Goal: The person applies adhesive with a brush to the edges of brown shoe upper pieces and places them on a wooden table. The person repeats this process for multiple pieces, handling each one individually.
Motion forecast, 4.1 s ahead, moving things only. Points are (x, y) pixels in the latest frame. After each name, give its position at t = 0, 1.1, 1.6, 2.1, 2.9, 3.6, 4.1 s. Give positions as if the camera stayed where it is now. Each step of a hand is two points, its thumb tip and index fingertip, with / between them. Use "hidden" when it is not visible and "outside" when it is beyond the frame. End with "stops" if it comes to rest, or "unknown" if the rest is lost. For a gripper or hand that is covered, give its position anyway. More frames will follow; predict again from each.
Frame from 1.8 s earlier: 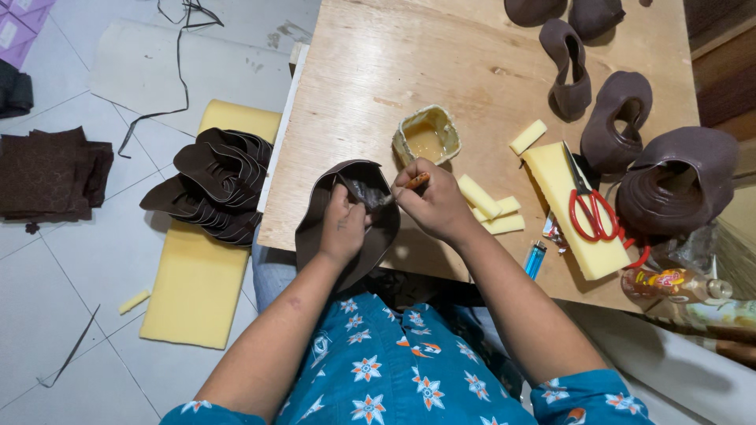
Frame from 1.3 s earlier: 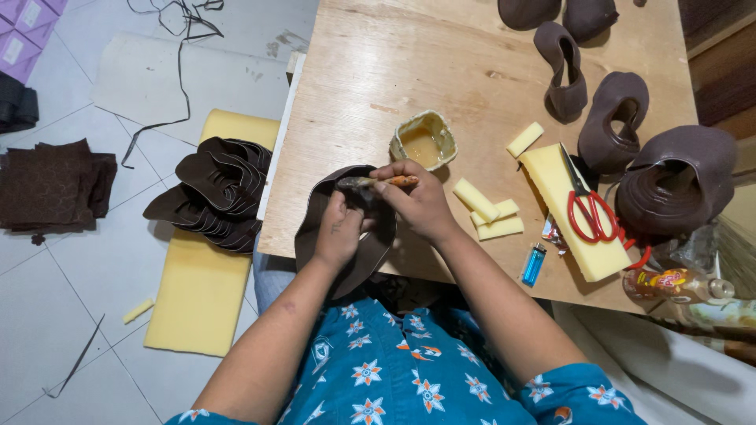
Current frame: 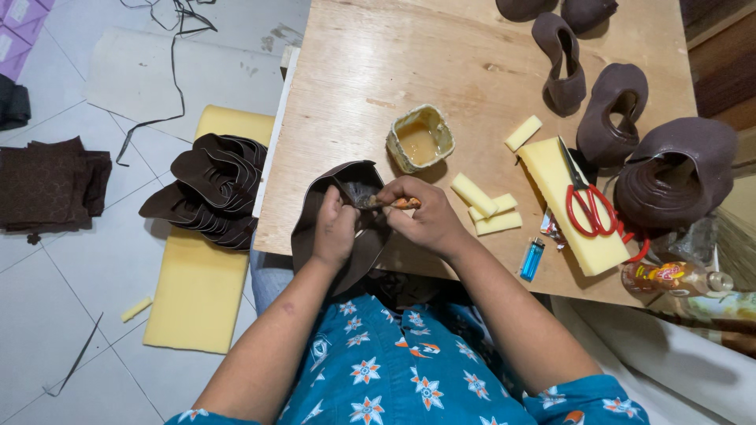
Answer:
orange-handled glue brush: (387, 204) (381, 177) (375, 178) (431, 139) (464, 153) (382, 186) (365, 189)
right hand: (392, 214)/(388, 200) (383, 175)/(380, 171) (385, 180)/(379, 172) (432, 147)/(434, 142) (469, 151)/(469, 148) (401, 183)/(392, 177) (368, 185)/(359, 189)

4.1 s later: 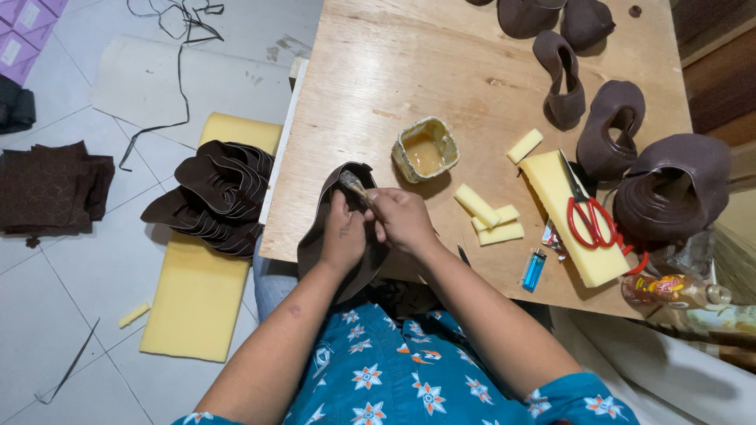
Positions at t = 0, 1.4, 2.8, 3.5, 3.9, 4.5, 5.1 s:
brown shoe upper: (340, 230) (321, 235) (323, 151) (303, 142) (312, 147) (294, 151) (296, 151)
orange-handled glue brush: (369, 198) (405, 164) (479, 169) (467, 142) (368, 209) (339, 219) (351, 216)
left hand: (357, 212)/(358, 197) (369, 243)/(361, 217) (322, 200)/(320, 188) (301, 192)/(308, 184) (304, 198)/(311, 189) (278, 197)/(303, 189) (313, 207)/(312, 191)
right hand: (372, 194)/(362, 198) (402, 192)/(406, 186) (499, 166)/(500, 152) (474, 155)/(472, 141) (377, 216)/(377, 201) (349, 229)/(340, 213) (363, 222)/(356, 214)

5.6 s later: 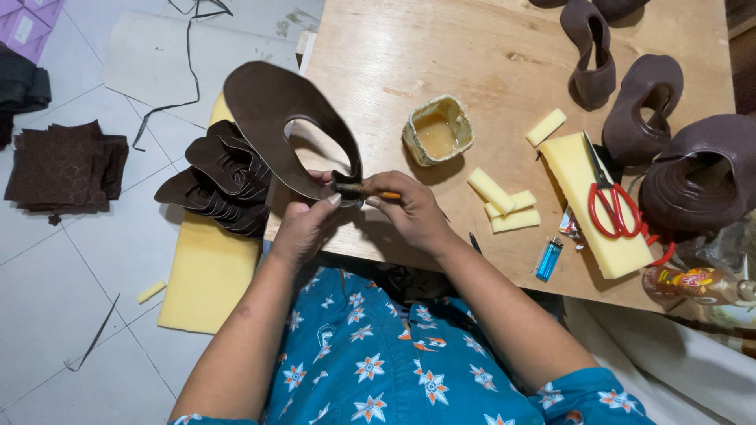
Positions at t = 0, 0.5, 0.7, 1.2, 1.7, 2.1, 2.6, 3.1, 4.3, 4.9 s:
brown shoe upper: (295, 130) (295, 133) (300, 134) (296, 134) (304, 133) (302, 131) (289, 135) (358, 135) stops
orange-handled glue brush: (366, 192) (366, 194) (366, 196) (362, 200) (359, 206) (360, 209) (355, 207) (378, 208) (448, 132) (372, 201)
left hand: (333, 202)/(329, 178) (337, 199)/(320, 188) (320, 184)/(309, 175) (317, 191)/(314, 182) (317, 190)/(322, 187) (318, 188)/(326, 210) (312, 189)/(325, 199) (340, 188)/(322, 170) (324, 182)/(299, 174) (329, 182)/(304, 170)
right hand: (372, 202)/(370, 189) (372, 202)/(371, 190) (372, 205)/(372, 194) (369, 206)/(368, 196) (366, 213)/(361, 202) (368, 219)/(364, 209) (365, 215)/(361, 207) (384, 214)/(382, 205) (445, 125)/(455, 117) (377, 207)/(380, 193)

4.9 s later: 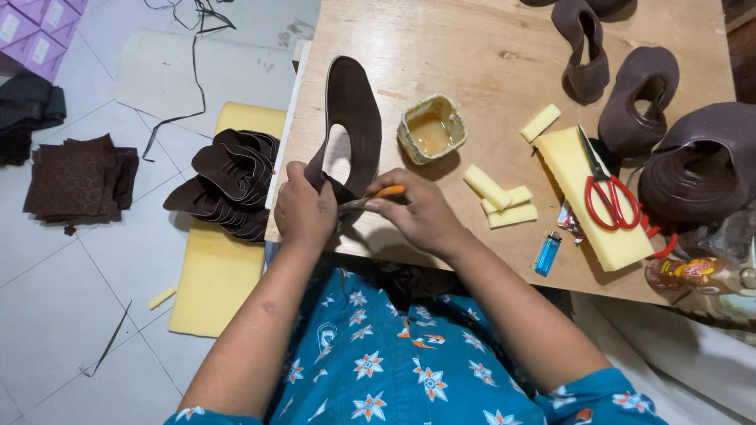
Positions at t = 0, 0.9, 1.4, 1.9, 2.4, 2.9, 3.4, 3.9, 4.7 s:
brown shoe upper: (351, 136) (356, 145) (363, 141) (363, 138) (355, 142) (351, 146) (288, 152) (260, 159) (277, 145)
orange-handled glue brush: (369, 199) (372, 207) (369, 224) (383, 207) (374, 207) (383, 198) (364, 194) (345, 205) (351, 205)
left hand: (328, 184)/(303, 173) (331, 192)/(310, 179) (336, 196)/(315, 177) (333, 188)/(312, 174) (328, 184)/(313, 183) (332, 188)/(324, 180) (309, 189)/(325, 181) (297, 191)/(323, 182) (309, 188)/(329, 182)
right hand: (374, 205)/(376, 192) (373, 195)/(376, 190) (365, 235)/(366, 220) (386, 212)/(391, 204) (370, 205)/(375, 202) (379, 198)/(385, 196) (360, 193)/(367, 191) (346, 211)/(347, 202) (353, 210)/(354, 201)

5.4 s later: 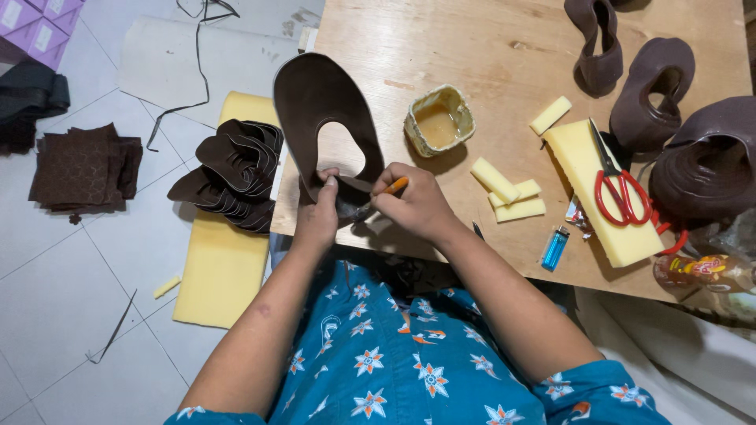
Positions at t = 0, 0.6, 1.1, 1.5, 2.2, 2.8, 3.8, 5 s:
brown shoe upper: (327, 132) (326, 123) (374, 154) (364, 158) (373, 179) outside outside outside
orange-handled glue brush: (378, 199) (436, 205) (431, 196) (432, 207) (456, 220) (640, 25) (432, 25) (552, 160)
brown shoe upper: (595, 42) (595, 42) (595, 42) (595, 42) (595, 42) (595, 42) (595, 42) (549, 115)
left hand: (331, 182)/(336, 173) (335, 177)/(335, 170) (370, 196)/(378, 197) (369, 200)/(368, 203) (279, 177)/(325, 180) (360, 164)/(351, 167) (371, 180)/(359, 178) (351, 155)/(344, 176)
right hand: (378, 200)/(381, 196) (427, 177)/(422, 178) (410, 208)/(415, 191) (418, 216)/(410, 196) (431, 224)/(428, 209) (570, 36)/(581, 21) (399, 28)/(392, 7) (532, 160)/(542, 148)

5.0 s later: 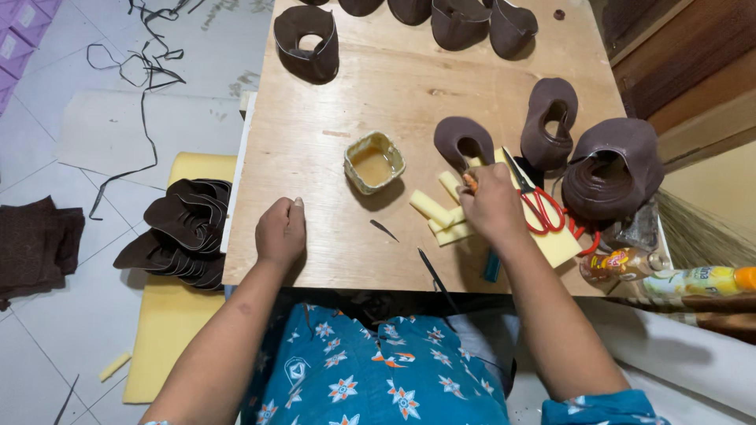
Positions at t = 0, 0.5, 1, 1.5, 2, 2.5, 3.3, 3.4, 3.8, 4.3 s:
orange-handled glue brush: (475, 185) (394, 225) (384, 248) stops
brown shoe upper: (465, 148) (465, 165) stops
left hand: (300, 201)/(296, 221) (304, 215)/(304, 237) (278, 215)/(341, 220) (343, 264)/(371, 265) (353, 252)/(337, 221) (368, 274)/(357, 229) (366, 283)/(352, 218) (360, 277)/(341, 216) (339, 254)/(328, 208) (319, 212)/(318, 230)
right hand: (462, 187)/(468, 176) (416, 226)/(415, 223) (398, 253)/(400, 243) (352, 290)/(356, 288) (376, 274)/(363, 250) (372, 287)/(361, 271) (361, 295)/(345, 281) (359, 287)/(351, 274) (370, 294)/(358, 279) outside

